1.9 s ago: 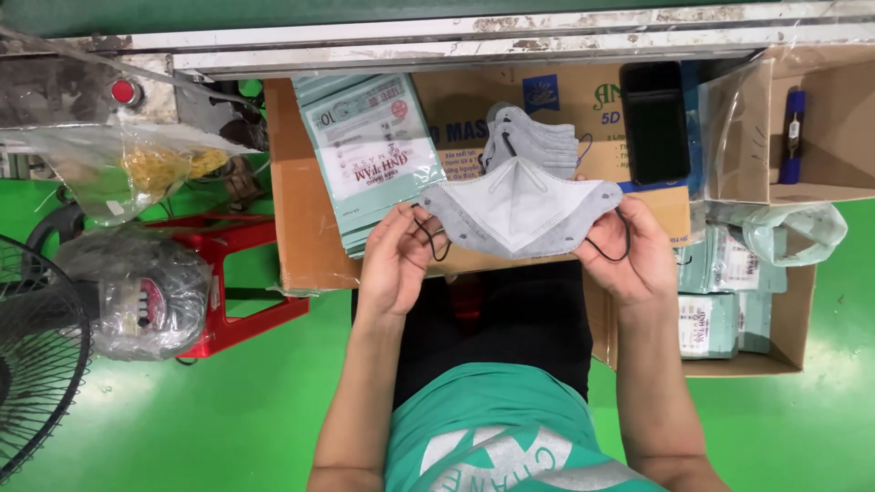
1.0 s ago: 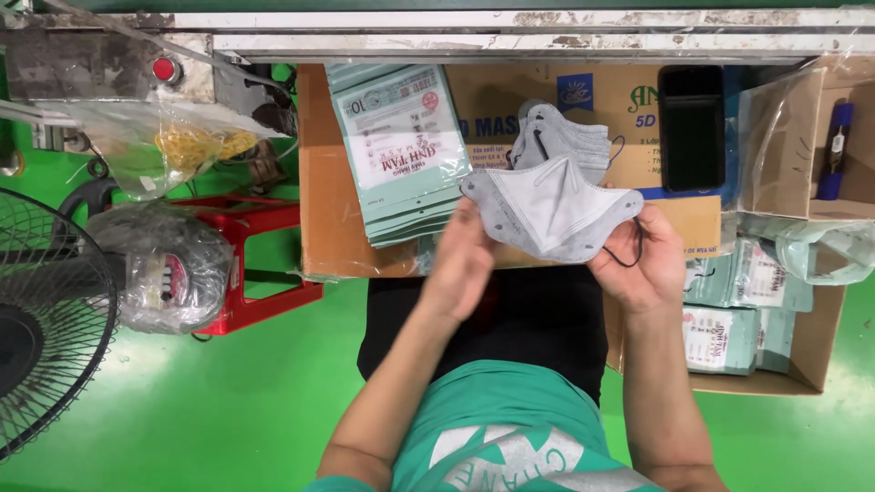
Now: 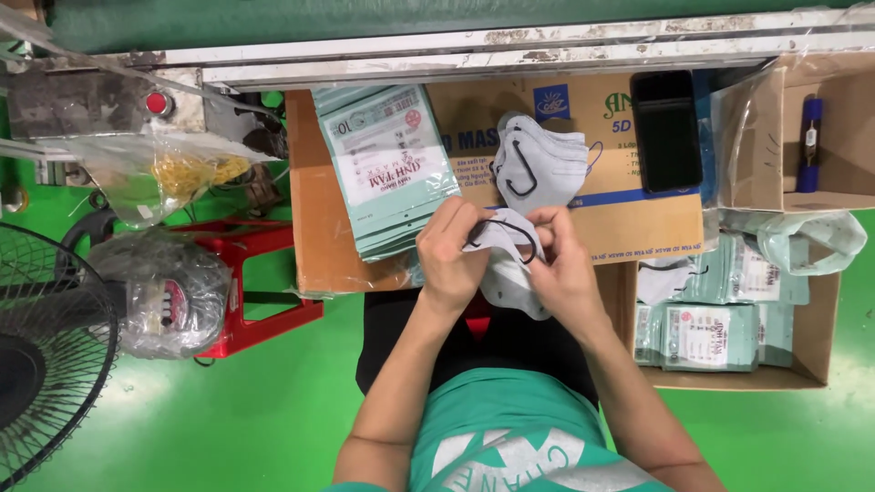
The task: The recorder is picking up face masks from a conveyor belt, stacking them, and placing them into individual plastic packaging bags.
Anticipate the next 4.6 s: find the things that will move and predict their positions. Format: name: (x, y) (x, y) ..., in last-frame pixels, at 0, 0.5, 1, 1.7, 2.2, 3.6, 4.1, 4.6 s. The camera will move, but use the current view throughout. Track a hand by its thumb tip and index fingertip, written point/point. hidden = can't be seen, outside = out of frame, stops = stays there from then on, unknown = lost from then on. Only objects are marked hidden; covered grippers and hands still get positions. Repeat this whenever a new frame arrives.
single grey face mask: (511, 260) (521, 261) (533, 229) (545, 243) (524, 256) hidden hidden hidden
stack of grey face masks: (540, 161) (540, 161) (540, 161) (540, 161) (540, 161) (577, 189) (568, 201) (554, 184)
left hand: (490, 235)/(488, 216) (519, 229)/(518, 209) (522, 234)/(514, 215) (523, 230)/(516, 206) (488, 218)/(493, 207) (546, 214)/(551, 162) (551, 241)/(535, 153) (558, 219)/(543, 185)
right hand: (518, 249)/(529, 219) (521, 250)/(527, 222) (525, 244)/(535, 209) (569, 229)/(552, 219) (602, 250)/(614, 189) (553, 231)/(622, 125) (552, 229)/(594, 144) (563, 206)/(607, 168)

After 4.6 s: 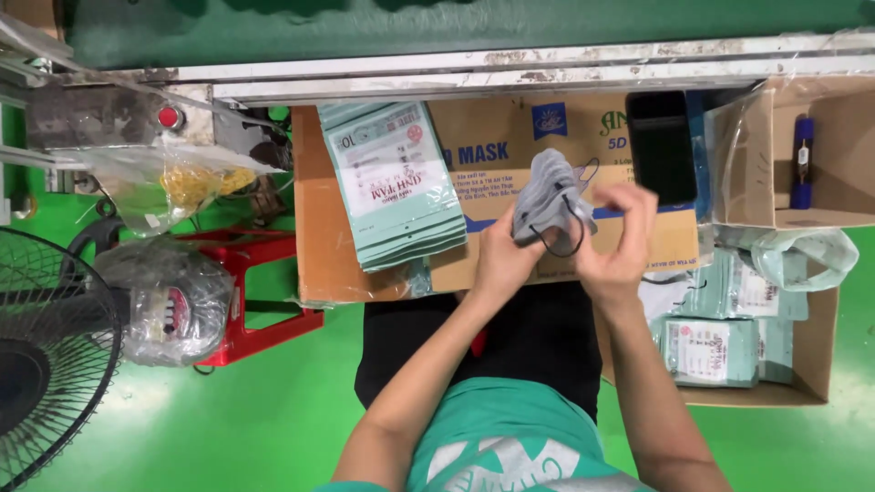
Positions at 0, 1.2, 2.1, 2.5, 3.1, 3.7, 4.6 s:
stack of grey face masks: (552, 200) (535, 230) (546, 218) (567, 225) (558, 219) (559, 195) (482, 208)
teal plastic mask bag: (394, 174) (394, 174) (394, 174) (394, 174) (394, 174) (393, 169) (424, 150)
left hand: (557, 233)/(542, 200) (511, 243)/(529, 228) (540, 256)/(521, 211) (535, 241)/(536, 191) (543, 233)/(533, 174) (419, 227)/(416, 215) (478, 231)/(469, 225)
right hand: (562, 221)/(603, 184) (578, 252)/(579, 252) (624, 240)/(599, 236) (557, 254)/(609, 172) (544, 242)/(583, 180) (591, 188)/(585, 183) (501, 196)/(513, 185)

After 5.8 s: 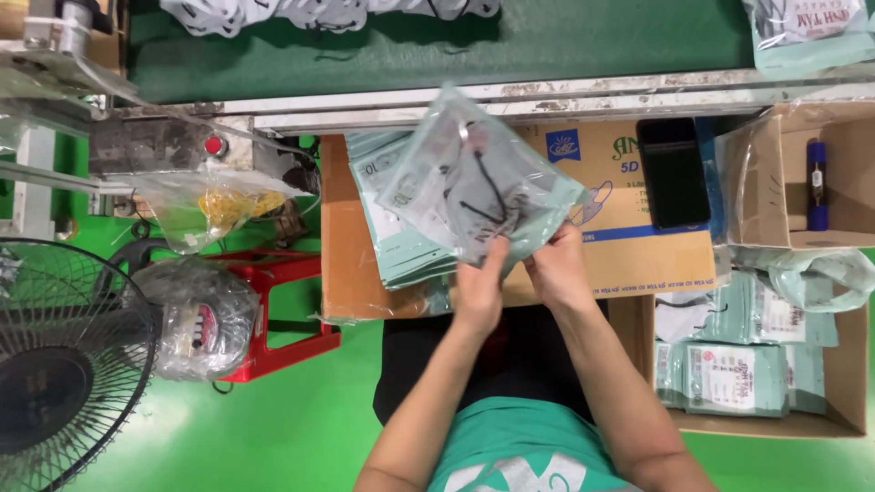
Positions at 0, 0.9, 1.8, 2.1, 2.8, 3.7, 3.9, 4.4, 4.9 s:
stack of grey face masks: (485, 189) (545, 263) (559, 265) (669, 200) hidden hidden hidden hidden hidden
teal plastic mask bag: (479, 178) (552, 246) (567, 246) (697, 176) hidden hidden hidden hidden hidden
stack of grey face masks: (437, 7) (437, 7) (437, 7) (437, 7) (619, 194) (568, 220) (572, 234) (578, 215) (462, 233)
teal plastic mask bag: (399, 212) (399, 212) (399, 212) (399, 212) (399, 212) (399, 212) (399, 212) (398, 194) (391, 196)
left hand: (501, 241)/(496, 219) (506, 225)/(505, 211) (547, 243)/(550, 235) (520, 92)/(490, 27) (585, 249)/(611, 173) (564, 254)/(558, 188) (570, 252)/(566, 196) (449, 235)/(444, 229) (430, 226)/(434, 220)
right hand: (520, 230)/(518, 219) (620, 231)/(644, 202) (575, 233)/(576, 223) (716, 197)/(726, 167) (601, 214)/(616, 164) (608, 258)/(678, 157) (561, 278)/(622, 189) (621, 207)/(611, 196) (486, 214)/(481, 194)

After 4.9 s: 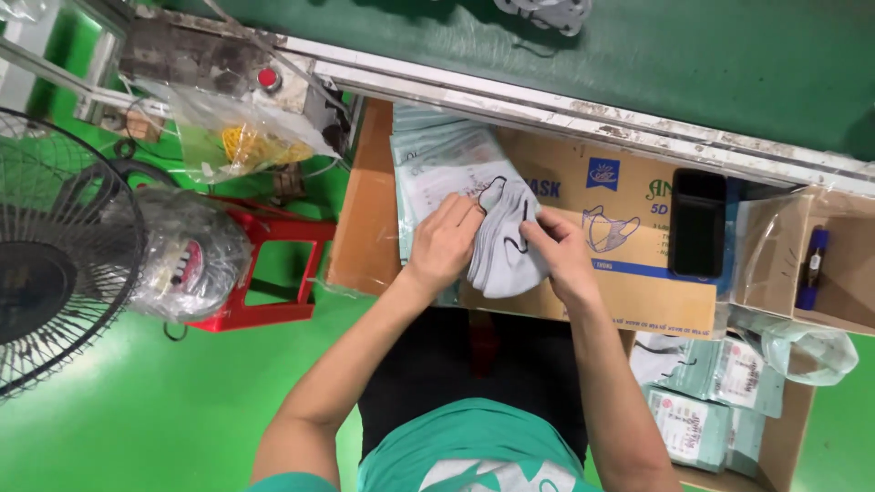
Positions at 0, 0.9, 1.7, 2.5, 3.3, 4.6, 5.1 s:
stack of grey face masks: (506, 239) (514, 221) (567, 286) (571, 303) hidden hidden hidden
teal plastic mask bag: (454, 184) (471, 170) (571, 267) (569, 285) hidden hidden hidden
stack of grey face masks: (544, 12) (544, 12) (544, 12) (544, 12) outside (590, 264) (580, 255)
left hand: (472, 224)/(478, 218) (495, 230)/(489, 214) (519, 256)/(521, 242) (542, 268)/(540, 266) (651, 19)/outside (578, 284)/(568, 210) (568, 275)/(551, 206)
right hand: (524, 225)/(523, 204) (562, 244)/(558, 223) (615, 265)/(651, 240) (585, 275)/(588, 273) (847, 217)/(851, 205) (561, 295)/(646, 216) (574, 293)/(629, 226)

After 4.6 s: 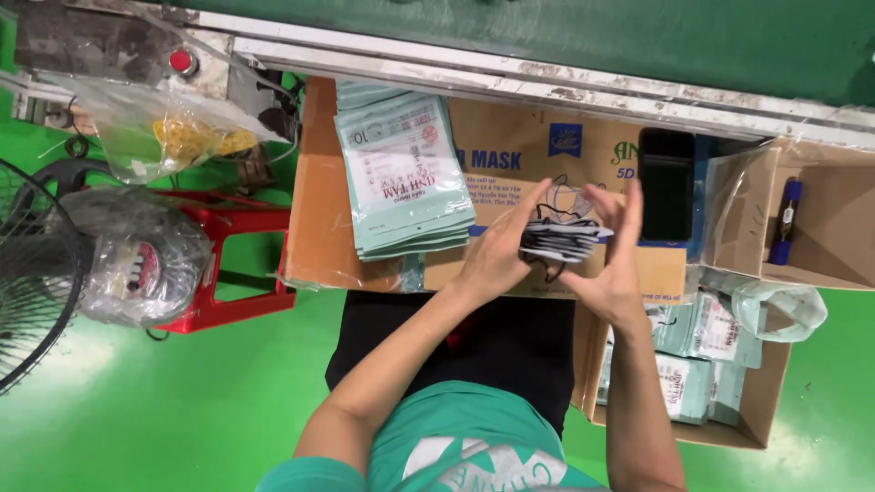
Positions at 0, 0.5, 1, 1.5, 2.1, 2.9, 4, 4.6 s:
stack of grey face masks: (561, 239) (552, 229) (538, 218) (471, 236) (491, 217) (420, 214) (528, 324) (737, 139)
teal plastic mask bag: (403, 169) (403, 169) (400, 173) (392, 197) (447, 203) (432, 218) (537, 313) (763, 127)
left hand: (558, 256)/(540, 179) (547, 247)/(524, 176) (420, 230)/(421, 222) (433, 212)/(427, 210) (480, 251)/(465, 219) (468, 281)/(457, 257) (490, 306)/(489, 305) (521, 122)/(522, 94)
right hand: (541, 269)/(623, 177) (556, 265)/(607, 189) (569, 209)/(564, 191) (487, 230)/(497, 226) (525, 209)/(567, 192) (529, 281)/(543, 246) (559, 294)/(556, 293) (746, 167)/(740, 149)

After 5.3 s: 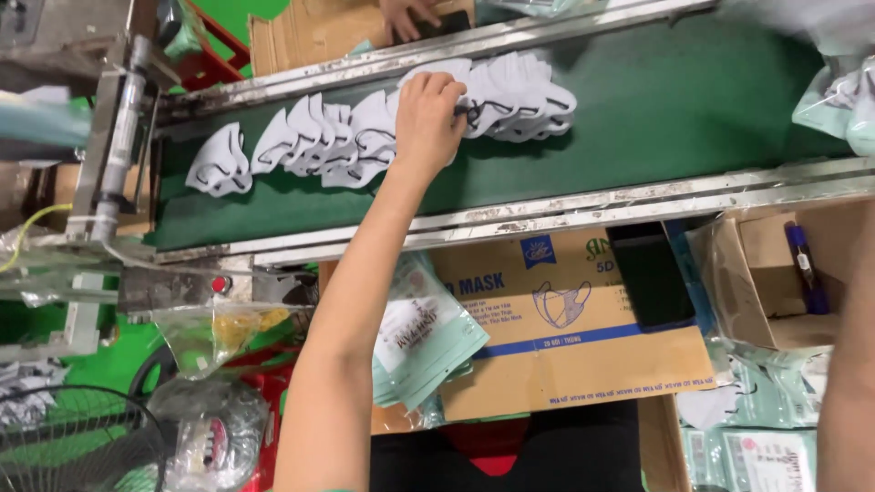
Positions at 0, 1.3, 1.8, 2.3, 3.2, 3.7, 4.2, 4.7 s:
stack of grey face masks: (448, 96) (572, 340) (564, 357) (486, 355) (457, 367) (465, 313) (474, 374) (487, 458)
teal plastic mask bag: (421, 328) (421, 328) (421, 328) (410, 306) (432, 305) (473, 293) (488, 395) (512, 409)
left hand: (461, 112)/(463, 88) (564, 388)/(518, 309) (550, 385)/(522, 327) (418, 382)/(423, 369) (432, 384)/(431, 363) (499, 393)/(498, 370) (434, 454)/(423, 437) (414, 435)/(415, 435)
right hand: (757, 74)/(754, 75) (576, 374)/(605, 304) (569, 377)/(584, 327) (500, 343)/(493, 325) (468, 366)/(476, 337) (503, 351)/(500, 339) (496, 424)/(490, 417) (541, 377)/(539, 370)

